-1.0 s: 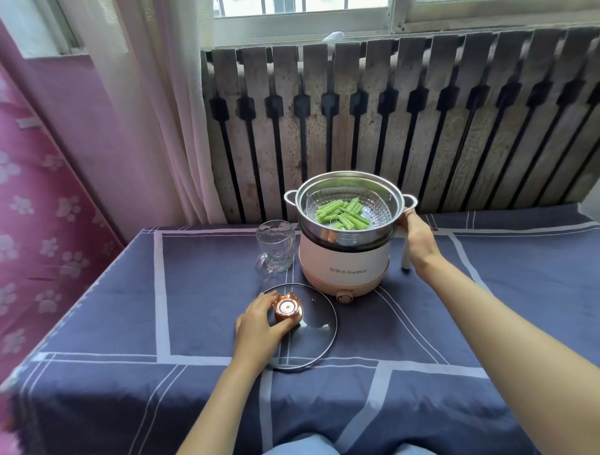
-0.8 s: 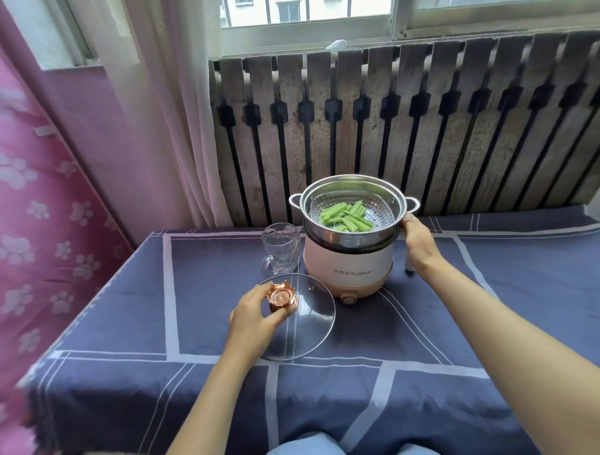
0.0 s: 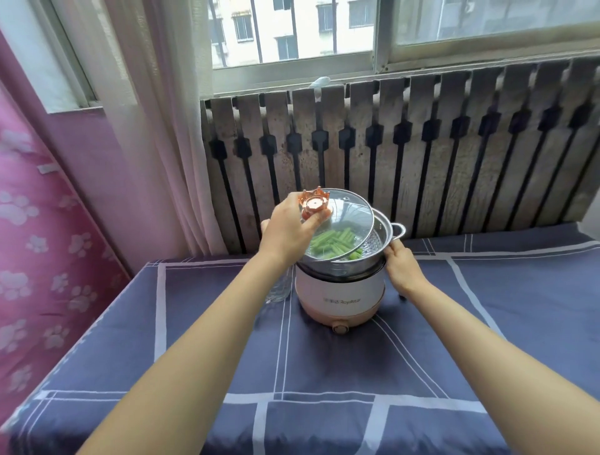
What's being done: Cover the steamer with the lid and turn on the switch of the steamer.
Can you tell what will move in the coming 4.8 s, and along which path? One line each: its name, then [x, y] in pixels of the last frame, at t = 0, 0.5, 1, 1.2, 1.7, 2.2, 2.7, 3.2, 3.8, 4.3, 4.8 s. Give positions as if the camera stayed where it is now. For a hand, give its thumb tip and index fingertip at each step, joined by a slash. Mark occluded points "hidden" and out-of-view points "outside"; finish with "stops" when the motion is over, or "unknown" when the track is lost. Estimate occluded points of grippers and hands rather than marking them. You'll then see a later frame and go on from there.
glass lid with copper crown knob: [328, 224] [342, 231] stops
left hand: [329, 205]/[312, 197] [352, 214]/[330, 211] [351, 215]/[329, 214] [351, 215]/[327, 214] [323, 208]/[308, 197] [301, 278]/[291, 261] [305, 313]/[300, 282] [303, 326]/[300, 285] [308, 330]/[299, 287] stops
right hand: [385, 244]/[377, 240] [387, 248]/[379, 244] [388, 248]/[381, 246] [389, 247]/[380, 244] [389, 248]/[380, 244] [389, 249]/[380, 246] [393, 265]/[392, 249] [366, 327]/[374, 318] [331, 334]/[353, 348] [335, 323]/[352, 338] [336, 321]/[356, 329]

